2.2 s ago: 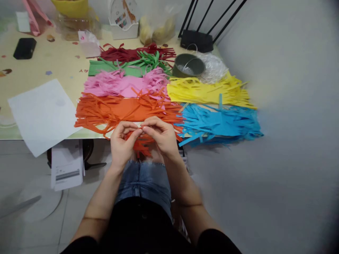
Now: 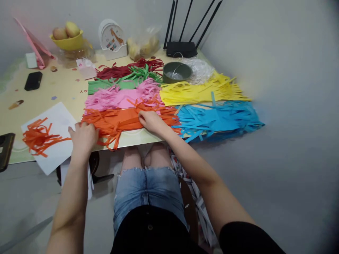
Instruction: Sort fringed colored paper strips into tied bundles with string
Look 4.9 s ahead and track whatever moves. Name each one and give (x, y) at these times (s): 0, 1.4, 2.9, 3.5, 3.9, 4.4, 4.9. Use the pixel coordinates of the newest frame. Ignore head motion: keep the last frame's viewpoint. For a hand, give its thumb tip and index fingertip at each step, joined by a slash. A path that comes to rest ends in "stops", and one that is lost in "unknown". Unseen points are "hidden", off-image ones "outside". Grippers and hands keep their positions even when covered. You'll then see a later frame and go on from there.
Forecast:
left hand: (101, 126)/(99, 127) (122, 116)/(126, 114) (124, 111)/(127, 110) (123, 106)/(124, 107) (124, 110)/(126, 109) stops
right hand: (141, 118)/(138, 118) (137, 112)/(136, 112) (136, 107)/(135, 107) (136, 102)/(135, 103) (133, 106)/(132, 107) (134, 103)/(132, 104) (131, 104)/(130, 103)

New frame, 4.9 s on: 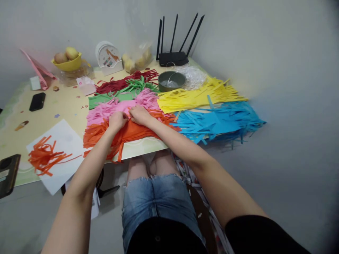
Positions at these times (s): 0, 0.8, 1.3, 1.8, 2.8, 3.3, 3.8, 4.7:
orange fringed paper bundle: (130, 125) (130, 125) (120, 103) (124, 117) (140, 174) (146, 172) (144, 166) (143, 158)
left hand: (127, 120)/(127, 119) (126, 118)/(127, 118) (96, 105)/(98, 107) unknown
right hand: (132, 116)/(131, 114) (130, 119)/(129, 118) (131, 120)/(127, 108) (137, 115)/(132, 111) (149, 169)/(150, 170) (152, 178)/(159, 178) (150, 173)/(154, 169) (162, 159)/(152, 144)

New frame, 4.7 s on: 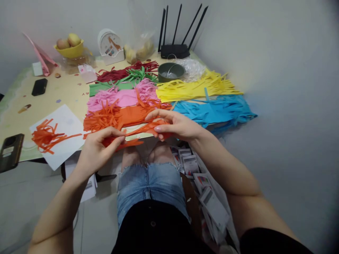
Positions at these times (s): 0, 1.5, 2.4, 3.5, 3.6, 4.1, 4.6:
orange fringed paper bundle: (135, 132) (133, 133) (130, 141) (128, 132) (126, 133) (137, 141) (147, 149)
left hand: (124, 139)/(124, 141) (122, 140)/(123, 139) (125, 142)/(126, 136) (126, 135)/(131, 134) (127, 134)/(131, 133) unknown
right hand: (151, 131)/(144, 122) (158, 122)/(154, 112) (144, 139)/(136, 144) (127, 132)/(128, 133) (126, 131)/(128, 131) (156, 70)/(154, 74) (161, 78)/(163, 75)

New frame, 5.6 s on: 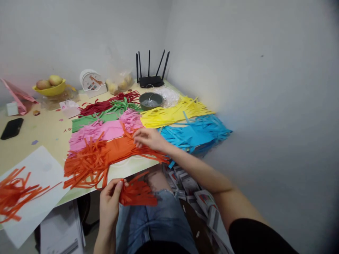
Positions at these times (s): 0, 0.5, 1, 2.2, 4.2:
orange fringed paper bundle: (137, 193) (130, 221) (119, 250) (115, 248) hidden
blue fringed paper bundle: (193, 133) (193, 133) (193, 133) (193, 133) (196, 125)
thin white string piece: (134, 138) (125, 193) (123, 204) (122, 205) hidden
left hand: (122, 181)/(125, 184) (124, 196)/(127, 195) (123, 208)/(126, 205) (124, 210)/(121, 205) (208, 138)/(207, 133)
right hand: (134, 137)/(134, 138) (125, 195)/(130, 191) (120, 208)/(127, 203) (121, 205)/(124, 207) (211, 133)/(205, 133)

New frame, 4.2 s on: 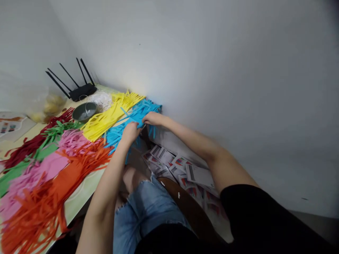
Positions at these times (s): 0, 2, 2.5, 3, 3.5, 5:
blue fringed paper bundle: (138, 120) (41, 134) outside (49, 224) (55, 226) (63, 229)
left hand: (140, 130)/(140, 126) (16, 146)/(20, 140) (1, 250)/(12, 237) (47, 247)/(45, 220) outside/(39, 247) outside
right hand: (145, 122)/(142, 124) (139, 119)/(136, 114) (34, 240)/outside (56, 239)/(63, 235) (53, 234)/(64, 219) (67, 230)/(70, 217)

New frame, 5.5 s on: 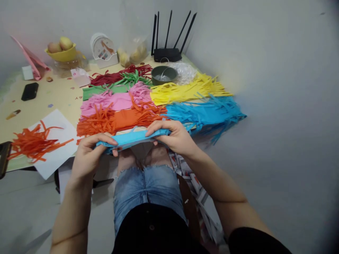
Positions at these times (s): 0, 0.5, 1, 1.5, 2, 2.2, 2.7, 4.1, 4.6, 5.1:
blue fringed paper bundle: (132, 138) (134, 139) (133, 140) (131, 141) (133, 142) (132, 141) (133, 146) (134, 120) (145, 149) (140, 151)
left hand: (113, 142)/(115, 145) (121, 146)/(115, 142) (118, 144)/(117, 140) (117, 146)/(118, 152) (122, 146)/(122, 145) (120, 145)/(123, 142) (123, 153)/(125, 151) (123, 133)/(126, 131) (141, 155)/(146, 160) (136, 142)/(138, 150)
right hand: (150, 138)/(148, 140) (149, 138)/(141, 130) (147, 138)/(143, 136) (145, 140)/(141, 142) (144, 140)/(144, 138) (145, 140)/(140, 138) (147, 146)/(140, 148) (127, 135)/(124, 133) (157, 75)/(158, 74) (156, 81)/(158, 78)

